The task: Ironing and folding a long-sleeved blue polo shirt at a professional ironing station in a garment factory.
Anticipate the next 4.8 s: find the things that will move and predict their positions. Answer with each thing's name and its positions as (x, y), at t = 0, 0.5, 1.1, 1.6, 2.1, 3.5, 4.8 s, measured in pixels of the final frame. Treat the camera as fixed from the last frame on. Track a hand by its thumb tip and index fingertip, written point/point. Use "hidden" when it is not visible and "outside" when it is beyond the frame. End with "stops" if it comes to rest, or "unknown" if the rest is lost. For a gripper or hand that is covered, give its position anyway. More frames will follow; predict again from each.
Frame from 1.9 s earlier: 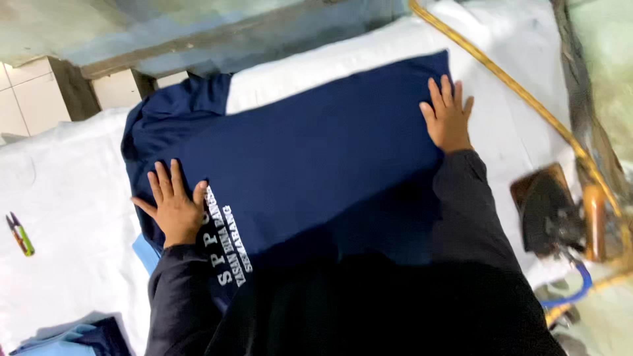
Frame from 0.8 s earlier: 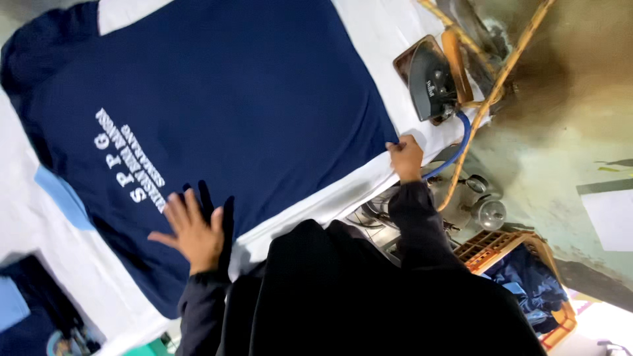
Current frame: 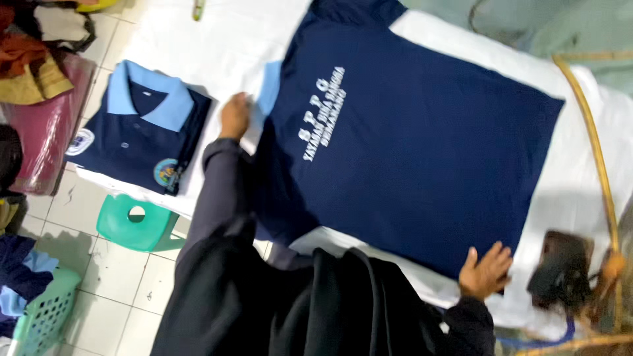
navy long-sleeved polo shirt: (396, 153) (394, 153) (393, 145) (395, 142) (391, 140) (399, 142) (404, 100)
left hand: (243, 98)/(246, 98) (269, 68)/(263, 89) (255, 113)/(254, 100) (248, 151)/(240, 152) (253, 166)/(238, 150) (211, 176)/(209, 184) (260, 147)/(272, 128)
right hand: (473, 248)/(500, 242) (471, 249)/(499, 244) (470, 249)/(498, 245) (470, 247)/(497, 244) (471, 252)/(498, 247) (528, 266)/(527, 262) (333, 118)/(335, 107)

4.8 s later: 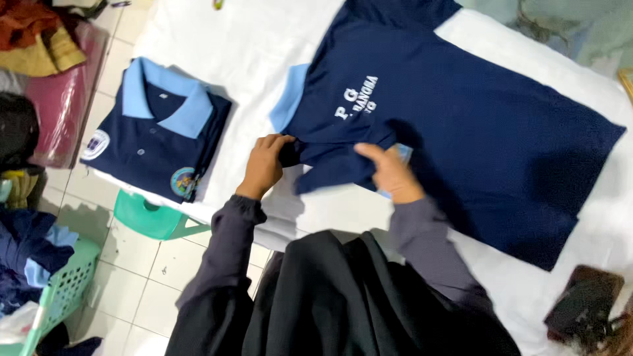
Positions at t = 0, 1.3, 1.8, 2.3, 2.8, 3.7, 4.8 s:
navy long-sleeved polo shirt: (440, 124) (435, 130) (435, 125) (441, 131) (427, 126) (426, 126) (429, 132)
left hand: (277, 158)/(292, 139) (327, 147)/(325, 120) (405, 181)/(407, 146) (361, 145)/(363, 122) (329, 123)/(320, 93) (289, 125)/(281, 101) (309, 121)/(319, 109)
right hand: (359, 140)/(362, 126) (474, 202)/(485, 189) (567, 218)/(577, 219) (524, 212)/(547, 212) (465, 59)/(474, 65) (550, 59)/(548, 72) (501, 211)/(507, 216)

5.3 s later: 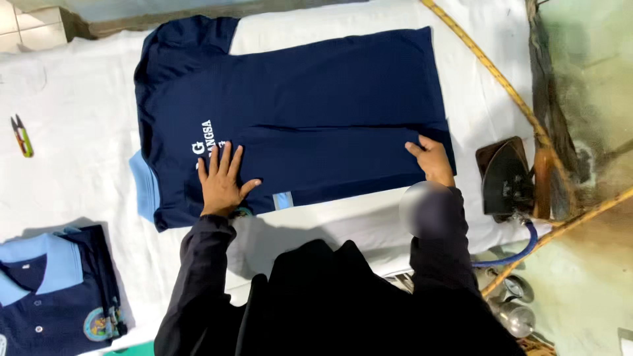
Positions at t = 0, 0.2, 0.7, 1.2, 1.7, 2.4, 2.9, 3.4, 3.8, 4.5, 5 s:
navy long-sleeved polo shirt: (292, 124) (294, 124) (292, 129) (292, 129) (288, 122) (279, 140) (279, 152) (262, 153) (292, 165) (305, 159) (299, 162)
left hand: (259, 182)/(241, 149) (261, 167)/(249, 143) (279, 169)/(257, 133) (199, 204)/(166, 187) (145, 136)/(143, 138) (141, 146)/(142, 135) (143, 145)/(146, 139) (142, 148)/(145, 143) (138, 144)/(143, 143) (189, 154)/(168, 136) (201, 158)/(175, 131)
right hand: (404, 146)/(411, 140) (395, 153)/(404, 143) (406, 151)/(413, 135) (369, 161)/(385, 138) (376, 95)/(372, 85) (391, 87)/(373, 74) (354, 101)/(349, 84) (241, 70)/(243, 56) (280, 211)/(271, 212) (265, 121)/(270, 121) (274, 132)/(272, 123)

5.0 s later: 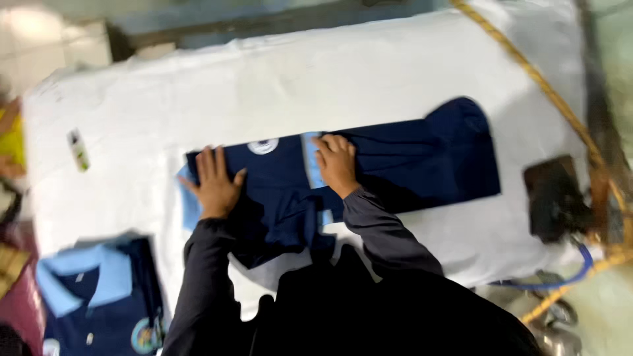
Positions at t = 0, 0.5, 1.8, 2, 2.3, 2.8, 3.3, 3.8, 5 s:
left hand: (245, 172)/(221, 146) (345, 179)/(332, 144) (347, 174)/(335, 139) (340, 178)/(321, 137) (245, 161)/(215, 146) (199, 184)/(199, 164) (195, 190)/(207, 177) (195, 198)/(209, 175) (198, 178)/(210, 167)
right hand: (317, 148)/(316, 139) (458, 141)/(469, 135) (471, 125)/(480, 115) (468, 136)/(485, 118) (459, 157)/(483, 138) (326, 258)/(318, 248) (453, 216)/(454, 210) (430, 220)/(436, 224) (487, 187)/(484, 182)

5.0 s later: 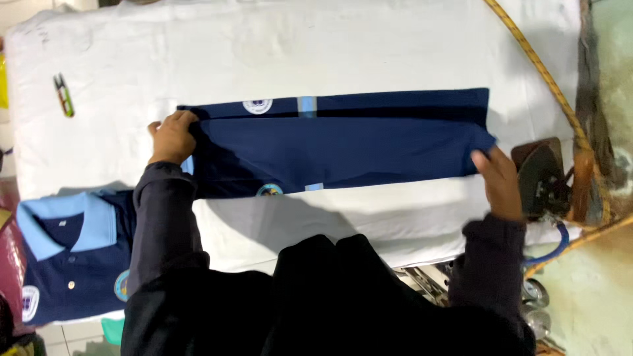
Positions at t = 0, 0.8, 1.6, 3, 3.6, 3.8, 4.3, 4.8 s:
steam iron with wooden handle: (552, 184) (552, 184) (552, 184) (353, 143) (454, 122) (472, 111) (472, 166) (527, 168)
left hand: (186, 133)/(199, 123) (307, 156)/(293, 124) (231, 117)/(197, 97) (321, 176)/(307, 151) (325, 176)/(312, 150) (327, 176)/(314, 150) (328, 176)/(314, 150) (369, 172)/(362, 142)
right hand: (473, 154)/(471, 149) (443, 118)/(450, 108) (452, 119)/(470, 98) (369, 139)/(375, 115) (468, 115)/(474, 105) (488, 110)/(492, 100) (491, 166)/(493, 160) (548, 166)/(600, 153)

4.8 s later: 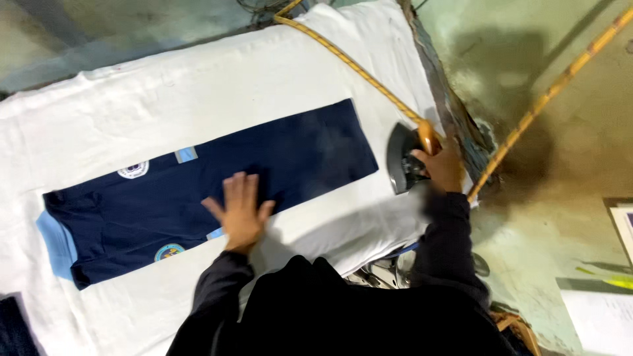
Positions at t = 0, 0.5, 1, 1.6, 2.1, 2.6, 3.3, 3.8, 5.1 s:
navy long-sleeved polo shirt: (213, 188) (213, 188) (212, 192) (175, 200) (168, 198) (168, 198) (183, 199) (104, 230) (115, 230)
steam iron with wooden handle: (409, 156) (422, 158) (427, 155) stops
left hand: (268, 200)/(250, 175) (304, 198)/(292, 167) (305, 195)/(290, 166) (222, 180)/(215, 170) (212, 189)/(189, 170) (228, 176)/(200, 156) (249, 211)/(216, 183) (187, 204)/(181, 191) (85, 274)/(86, 279)
right hand: (416, 151)/(450, 129) (401, 130)/(414, 120) (331, 140)/(339, 127) (254, 158)/(248, 139) (238, 162)/(237, 137) (265, 176)/(270, 150) (295, 178)/(305, 173) (201, 175)/(203, 167) (73, 201)/(57, 186)

